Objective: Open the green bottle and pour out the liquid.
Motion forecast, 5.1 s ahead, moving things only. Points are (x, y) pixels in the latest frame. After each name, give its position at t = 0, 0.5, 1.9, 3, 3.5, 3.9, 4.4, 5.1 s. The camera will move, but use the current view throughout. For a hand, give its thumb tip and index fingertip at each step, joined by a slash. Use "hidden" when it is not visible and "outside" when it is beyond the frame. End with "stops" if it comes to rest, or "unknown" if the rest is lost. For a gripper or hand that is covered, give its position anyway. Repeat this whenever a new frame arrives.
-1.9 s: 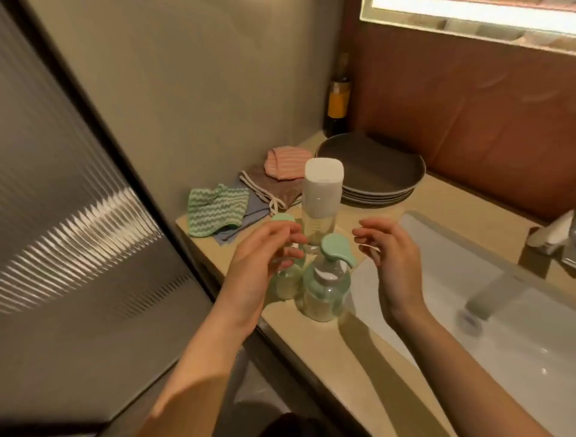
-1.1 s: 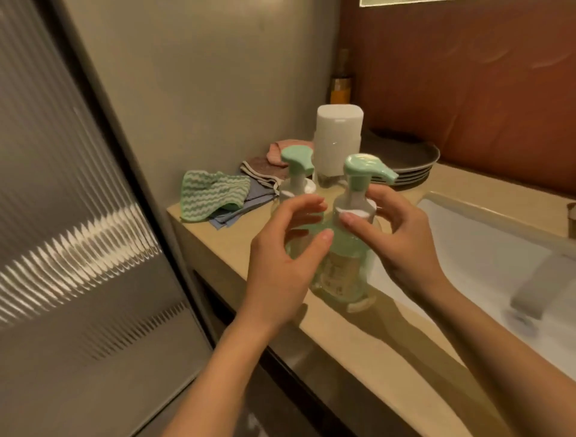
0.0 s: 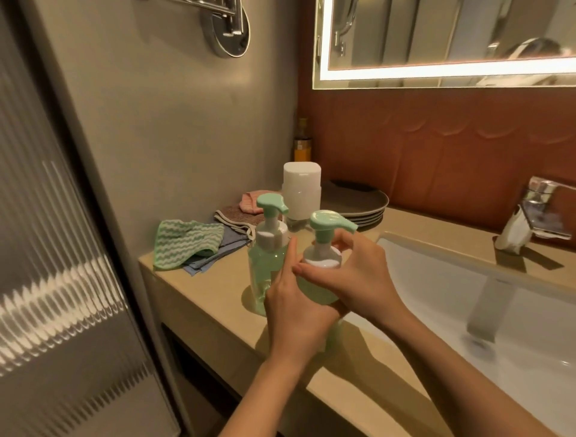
green and white pump head: (324, 241) (325, 240) (328, 240) (378, 201) (418, 195) (413, 214) (350, 240) (344, 245)
left hand: (350, 298)/(297, 229) (354, 302)/(295, 230) (351, 300)/(312, 253) (354, 297)/(316, 252) stops
right hand: (291, 263)/(309, 239) (292, 274)/(319, 213) (295, 269)/(313, 212) (356, 217)/(386, 165) (421, 181)/(429, 180) (397, 213)/(446, 193) (335, 254)/(351, 222) (331, 273)/(322, 246)

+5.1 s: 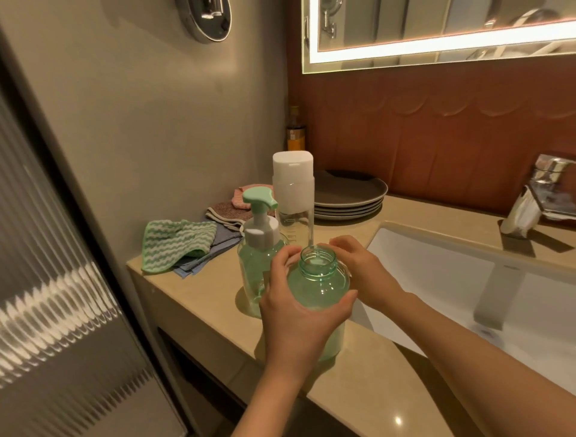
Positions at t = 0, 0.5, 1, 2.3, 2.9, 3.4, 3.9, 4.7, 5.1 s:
green translucent bottle: (318, 304) (315, 309) (313, 328) (296, 330) stops
green and white pump head: (341, 238) (338, 241) (343, 251) (327, 240) (328, 239) hidden hidden hidden (330, 250)
green translucent bottle: (259, 275) (259, 275) (259, 275) (259, 275) (257, 279) (236, 270) (242, 309) (357, 383) (383, 353)
green and white pump head: (260, 216) (260, 216) (260, 216) (260, 216) (255, 216) (235, 194) (248, 199) (353, 268) (383, 269)
left hand: (359, 298)/(310, 250) (361, 296)/(310, 243) (368, 304)/(291, 229) (234, 256)/(228, 242) (273, 274)/(231, 237) (259, 259)/(214, 215) (287, 303)/(220, 253) (423, 410)/(339, 312) (446, 359)/(356, 279)
right hand: (329, 269)/(318, 240) (329, 273)/(327, 244) (355, 292)/(344, 256) (323, 262)/(325, 236) (337, 235)/(333, 234) (205, 237)/(232, 195) (190, 249)/(231, 219) (332, 327)/(313, 274) (369, 323)/(366, 258)

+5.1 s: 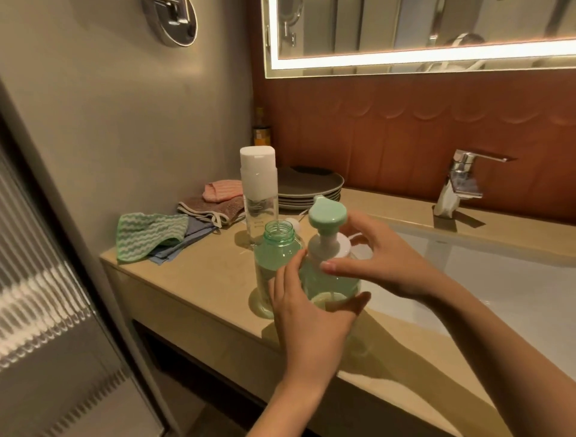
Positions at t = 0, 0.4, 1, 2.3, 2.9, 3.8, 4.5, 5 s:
green translucent bottle: (331, 297) (307, 283) (269, 275) (270, 268) (271, 263) stops
green and white pump head: (328, 232) (305, 224) (265, 211) (265, 206) (281, 176) (358, 178) (318, 223) (297, 236)
left hand: (373, 293)/(308, 241) (340, 277)/(286, 240) (291, 265)/(243, 235) (302, 263)/(245, 231) (298, 268)/(246, 232) stops
right hand: (315, 266)/(314, 222) (300, 245)/(296, 225) (236, 240)/(262, 211) (251, 232)/(262, 173) (273, 197)/(280, 166) (353, 174)/(368, 175) (313, 233)/(320, 219) (292, 252)/(293, 235)

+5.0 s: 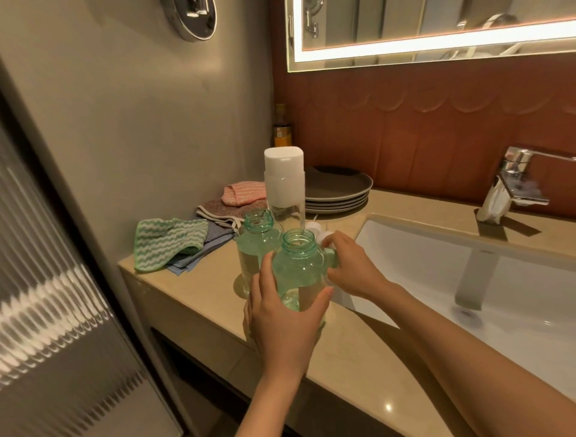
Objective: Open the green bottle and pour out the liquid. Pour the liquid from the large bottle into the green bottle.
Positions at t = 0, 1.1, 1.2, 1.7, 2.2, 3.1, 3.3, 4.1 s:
green translucent bottle: (300, 278) (300, 279) (300, 278) (302, 276) (301, 276) (300, 278) (301, 277) (303, 294)
green and white pump head: (329, 250) (339, 243) (341, 240) (329, 231) (332, 240) stops
large clear bottle: (285, 199) (285, 199) (285, 199) (285, 199) (285, 199) (278, 197) (291, 187) (488, 305)
white square cap: (284, 159) (284, 159) (284, 159) (284, 159) (284, 159) (284, 158) (302, 142) (421, 154)
right hand: (320, 264)/(321, 244) (331, 257)/(336, 222) (336, 255)/(337, 221) (328, 245)/(327, 214) (330, 225)/(340, 192) (272, 211)/(290, 190) (282, 197)/(301, 177) (371, 238)/(391, 200)

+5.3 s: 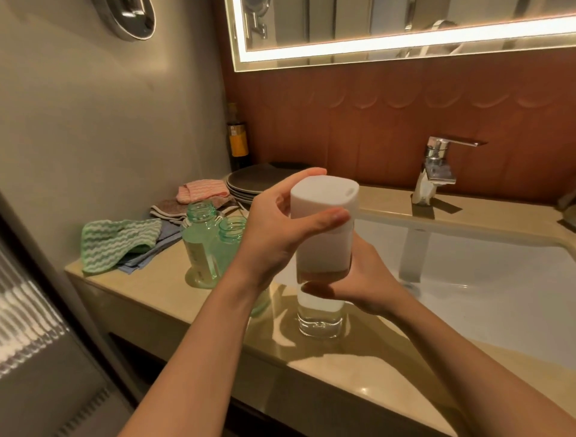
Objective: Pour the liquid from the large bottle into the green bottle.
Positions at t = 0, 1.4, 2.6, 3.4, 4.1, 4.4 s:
large clear bottle: (322, 270) (322, 263) (324, 261) (323, 259) (320, 261) (308, 263)
white square cap: (324, 197) (325, 196) (326, 187) (314, 165) (229, 229) (162, 261)
left hand: (351, 223)/(328, 174) (339, 225)/(344, 166) (360, 212)/(341, 139) (345, 158)/(322, 136) (243, 228)/(225, 188) (180, 252)/(156, 245)
right hand: (301, 284)/(311, 226) (290, 280)/(313, 225) stops

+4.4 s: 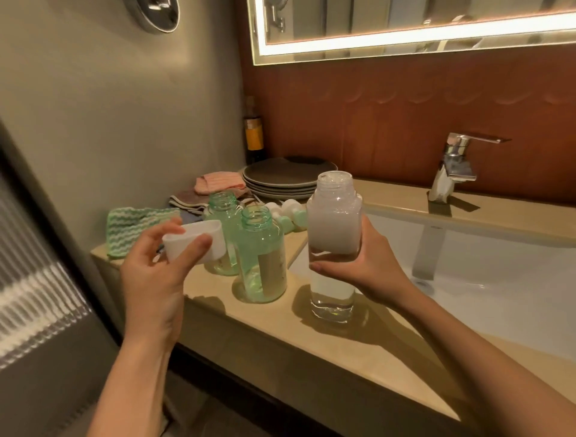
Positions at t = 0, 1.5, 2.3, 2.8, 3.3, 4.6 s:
green translucent bottle: (260, 255) (260, 253) (280, 252) stops
large clear bottle: (334, 249) (322, 223) (317, 201) (318, 200) (316, 200) (317, 195)
white square cap: (194, 242) (193, 266) stops
left hand: (212, 233)/(187, 228) (293, 260)/(232, 230) (313, 272)/(258, 233) stops
right hand: (310, 267)/(328, 209) (298, 245)/(310, 192) (307, 228)/(307, 171) (317, 231)/(305, 181) (320, 228)/(305, 180) (325, 220)/(305, 174)

